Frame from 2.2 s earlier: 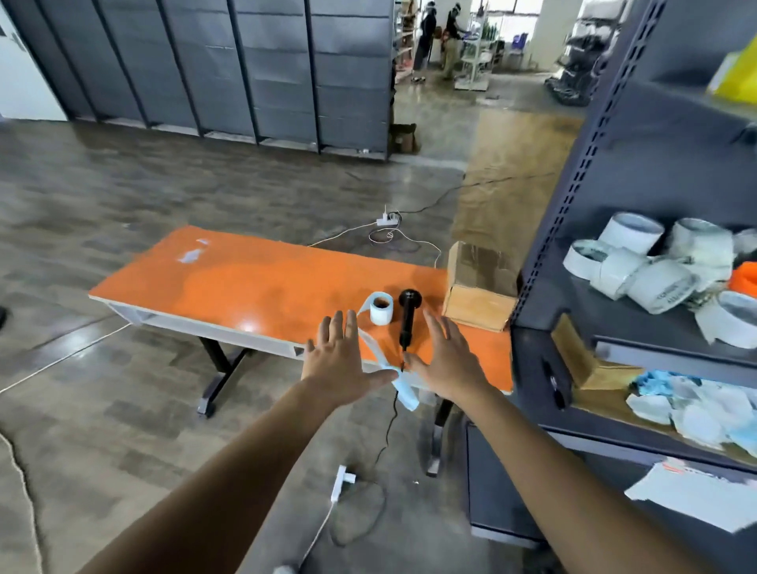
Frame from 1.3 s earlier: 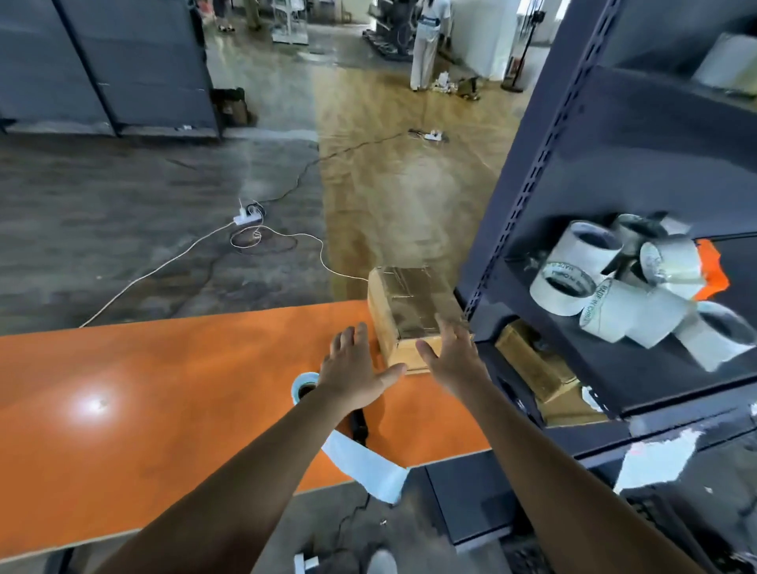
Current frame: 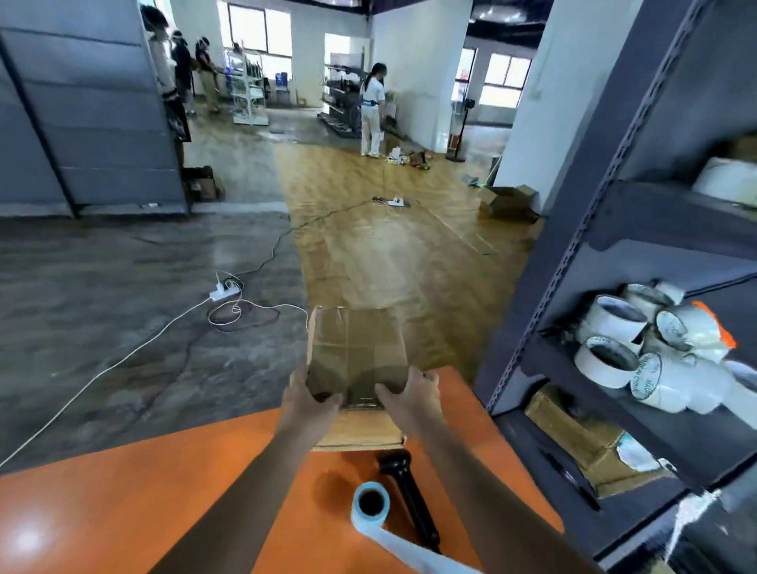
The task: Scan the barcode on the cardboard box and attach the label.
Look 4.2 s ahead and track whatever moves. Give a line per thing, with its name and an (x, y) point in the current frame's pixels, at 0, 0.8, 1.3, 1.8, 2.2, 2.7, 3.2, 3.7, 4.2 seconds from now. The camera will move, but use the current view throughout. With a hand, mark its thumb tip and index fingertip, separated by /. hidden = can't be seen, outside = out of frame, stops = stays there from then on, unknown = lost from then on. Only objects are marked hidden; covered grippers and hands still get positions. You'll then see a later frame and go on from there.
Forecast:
cardboard box with shipping label: (357, 373) (278, 471) (270, 480) (256, 504) (243, 512) (242, 531) (243, 530) (279, 513) (297, 492)
black handheld barcode scanner: (409, 494) (409, 494) (409, 494) (409, 494) (409, 494) (409, 494) (409, 494) (409, 494) (407, 471)
right hand: (377, 385)/(403, 377) (312, 455)/(305, 452) (291, 481)/(332, 457) (280, 485)/(276, 481) (279, 519)/(306, 476) (275, 550)/(316, 474) (292, 537)/(314, 478) (319, 485)/(328, 469) (407, 477)/(411, 467)

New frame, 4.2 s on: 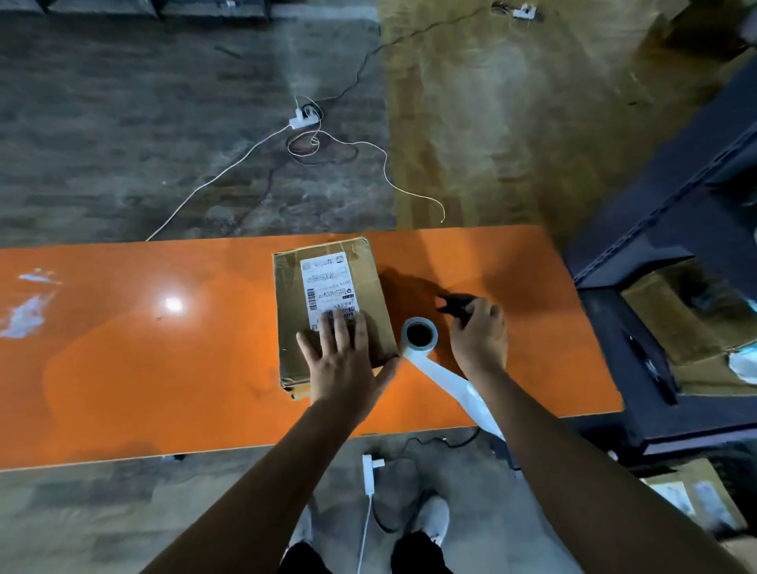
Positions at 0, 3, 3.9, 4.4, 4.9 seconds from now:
black handheld barcode scanner: (464, 317) (477, 325) (464, 346) stops
label roll with trailing blue backing strip: (419, 336) (419, 336) (441, 295) (432, 293) (427, 301)
small white sticker label: hidden hidden hidden (430, 282) (427, 297)
left hand: (399, 356)/(355, 317) (402, 369)/(387, 301) (393, 325)/(385, 314) (423, 309)/(406, 276) (414, 323)/(409, 275)
right hand: (462, 322)/(469, 314) (473, 329)/(485, 316) (448, 305)/(461, 319) (448, 299)/(448, 294) (438, 320)/(438, 284)

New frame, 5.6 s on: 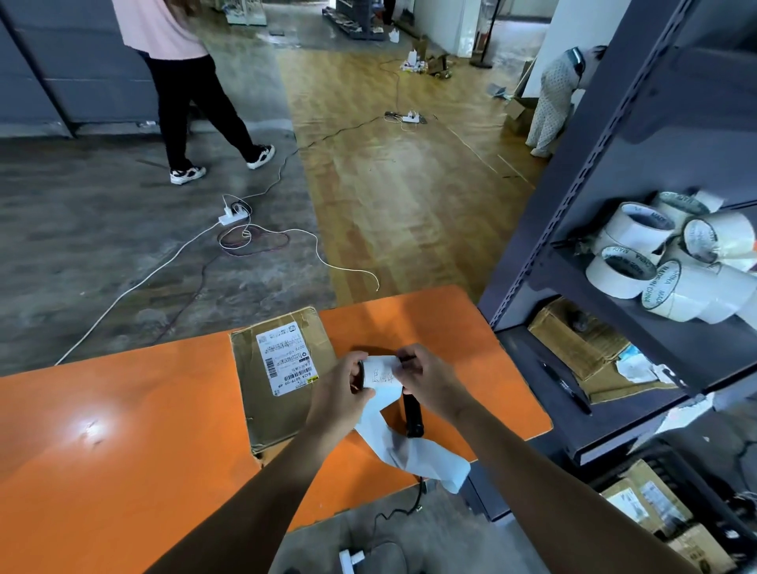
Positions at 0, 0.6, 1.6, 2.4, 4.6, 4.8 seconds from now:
cardboard box with shipping label: (287, 381) (287, 381) (287, 381) (287, 381) (295, 330) (320, 328)
label roll with trailing blue backing strip: (381, 372) (388, 370) (368, 389) stops
small white sticker label: (381, 369) (395, 368) (347, 364) (320, 381) (311, 353) (336, 350)
left hand: (372, 387)/(365, 353) (379, 380)/(370, 355) (323, 368)/(329, 373) (302, 394)/(307, 391) unknown
right hand: (394, 369)/(393, 362) (396, 380)/(400, 360) (373, 389)/(364, 351) (338, 368)/(340, 376) (332, 326)/(343, 303) (356, 322)/(364, 302)

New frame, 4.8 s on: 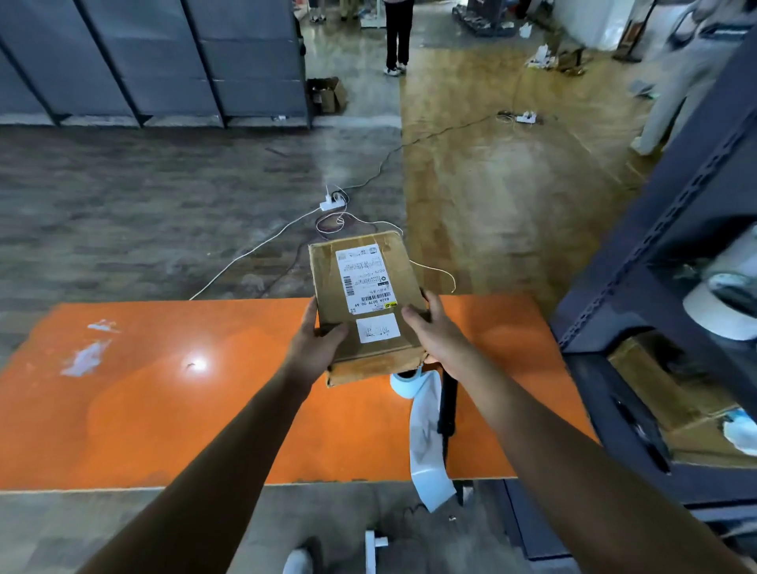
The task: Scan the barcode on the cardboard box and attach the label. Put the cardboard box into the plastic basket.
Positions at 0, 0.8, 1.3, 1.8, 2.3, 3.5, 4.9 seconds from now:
cardboard box with shipping label: (368, 305) (503, 483) outside hidden hidden outside outside
small white sticker label: (377, 328) (493, 520) outside hidden hidden hidden outside
left hand: (346, 324)/(330, 294) (451, 481)/(465, 423) outside unknown
right hand: (401, 306)/(415, 290) (543, 532)/(602, 525) outside unknown

